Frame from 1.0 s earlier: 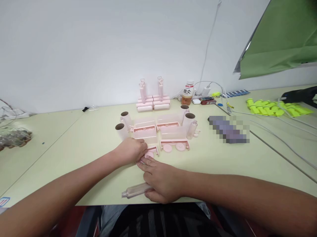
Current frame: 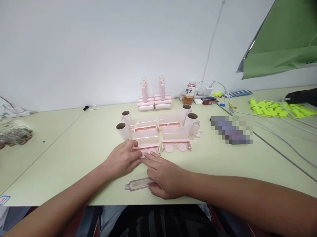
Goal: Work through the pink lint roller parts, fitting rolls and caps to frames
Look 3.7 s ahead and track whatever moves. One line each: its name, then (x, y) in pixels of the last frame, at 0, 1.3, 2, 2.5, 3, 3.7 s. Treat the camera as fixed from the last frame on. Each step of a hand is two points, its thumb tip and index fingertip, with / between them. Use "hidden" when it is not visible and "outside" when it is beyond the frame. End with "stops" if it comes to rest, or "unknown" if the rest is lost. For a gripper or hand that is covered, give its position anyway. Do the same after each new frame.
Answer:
clear tube handle: (140, 184) (151, 168) (132, 167) (110, 141) (119, 139) (122, 141)
pink handle cap with loop: hidden hidden (153, 177) (149, 165) (130, 139) (132, 144)
left hand: (140, 157)/(140, 157) (143, 170)/(147, 157) (125, 158)/(135, 160) (118, 142)/(116, 147) (125, 145)/(119, 148) (125, 153)/(113, 159)
right hand: (151, 187)/(149, 178) (150, 183)/(160, 180) (150, 186)/(153, 188) (150, 170)/(149, 169) (129, 137)/(133, 141) (143, 164)/(138, 163)

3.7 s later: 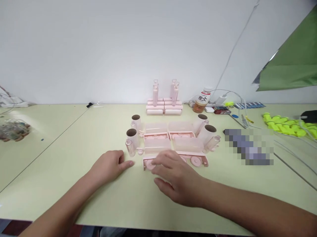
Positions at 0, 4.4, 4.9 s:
right hand: (157, 180)/(151, 177) (162, 187)/(157, 183) (161, 187)/(156, 183)

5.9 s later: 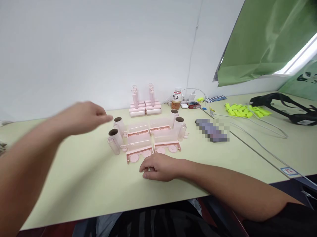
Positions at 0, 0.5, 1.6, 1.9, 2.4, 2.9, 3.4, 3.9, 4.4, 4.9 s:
white lint roll: (116, 138) (116, 136) (165, 132) (163, 137) (149, 160) (150, 159) (151, 155) (156, 146) (158, 146) (158, 139)
round pink end cap: (147, 154) (147, 154) (150, 158) (139, 133) (133, 136) (144, 143) (146, 139) (154, 130) hidden hidden
round pink end cap: (134, 158) (134, 158) (134, 158) (134, 158) (134, 158) hidden hidden hidden (143, 155) (137, 140)
right hand: (145, 176)/(141, 174) (145, 173)/(141, 175) (162, 137)/(162, 132) (158, 144)/(159, 138) (148, 171)/(146, 160) (147, 167)/(145, 157) (148, 161)/(147, 153) (153, 149)/(154, 144) (156, 146)/(158, 128) (157, 137)/(161, 126)

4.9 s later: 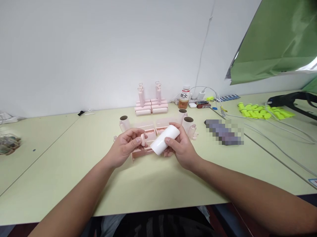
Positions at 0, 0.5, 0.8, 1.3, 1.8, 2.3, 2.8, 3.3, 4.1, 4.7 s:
pink roller frame: (144, 153) (144, 153) (144, 153) (144, 153) (144, 153) (151, 153) (140, 156) (143, 150) (148, 145) (150, 157)
white lint roll: (165, 140) (165, 136) (163, 137) (159, 140) (162, 136) (164, 135) (164, 138) (158, 152) (159, 158) (159, 165)
round pink end cap: (143, 140) (145, 138) (145, 139) (143, 136) (149, 132) (148, 134) hidden hidden hidden hidden
left hand: (142, 137)/(144, 133) (146, 142)/(136, 144) (147, 143)/(138, 141) (146, 141)/(139, 137) (149, 147)/(150, 133) (143, 156)/(142, 158) (143, 161)/(144, 158) (148, 138)/(148, 144) (154, 148)/(155, 144) (158, 169)/(161, 141)
right hand: (164, 137)/(168, 126) (167, 134)/(171, 129) (165, 135)/(169, 132) (161, 140)/(159, 137) (167, 132)/(164, 132) (168, 134)/(170, 128) (170, 131)/(168, 128) (159, 142)/(158, 137) (164, 136)/(156, 138) (157, 147)/(149, 161)

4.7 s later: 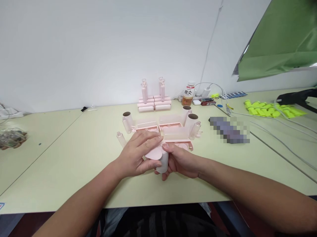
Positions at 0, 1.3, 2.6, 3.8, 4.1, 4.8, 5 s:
pink roller frame: (154, 153) (155, 156) (150, 150) (169, 133) stops
white lint roll: (162, 162) (162, 166) (159, 155) (179, 136) stops
left hand: (162, 166)/(166, 138) (161, 162)/(163, 149) (150, 140)/(155, 143) (152, 147)/(152, 140) (148, 144)/(150, 135) (130, 134)/(122, 125) (126, 142)/(124, 136)
right hand: (161, 144)/(152, 157) (158, 150)/(152, 164) (150, 165)/(152, 159) (171, 136)/(169, 139) stops

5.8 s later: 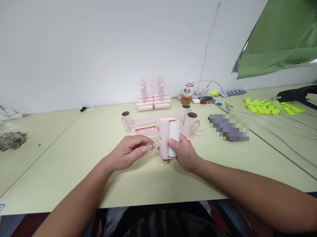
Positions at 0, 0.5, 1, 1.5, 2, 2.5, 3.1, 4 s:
pink roller frame: (164, 138) (161, 141) (156, 143) (160, 149) (174, 157) (189, 175) (197, 183) (194, 169)
clear tube handle: (150, 145) (150, 143) (145, 144) (148, 145) (152, 146) (156, 153) (162, 160) (177, 149)
pink handle cap with loop: hidden hidden hidden hidden (134, 141) (135, 138) (145, 145) (164, 126)
white lint roll: (174, 138) (171, 140) (165, 142) (173, 148) (177, 171) (184, 184) (191, 191) (191, 179)
left hand: (148, 148)/(153, 147) (148, 147)/(154, 142) (149, 147)/(152, 143) (155, 152)/(151, 145) (135, 138)/(129, 140) (139, 134)/(131, 143) (149, 140)/(141, 149) (144, 135)/(146, 136)
right hand: (167, 140)/(163, 140) (163, 142)/(160, 139) (156, 148)/(157, 141) (177, 132)/(150, 154) (166, 149)/(154, 152) (164, 161)/(144, 149) (157, 155)/(152, 165) (167, 135)/(169, 149)

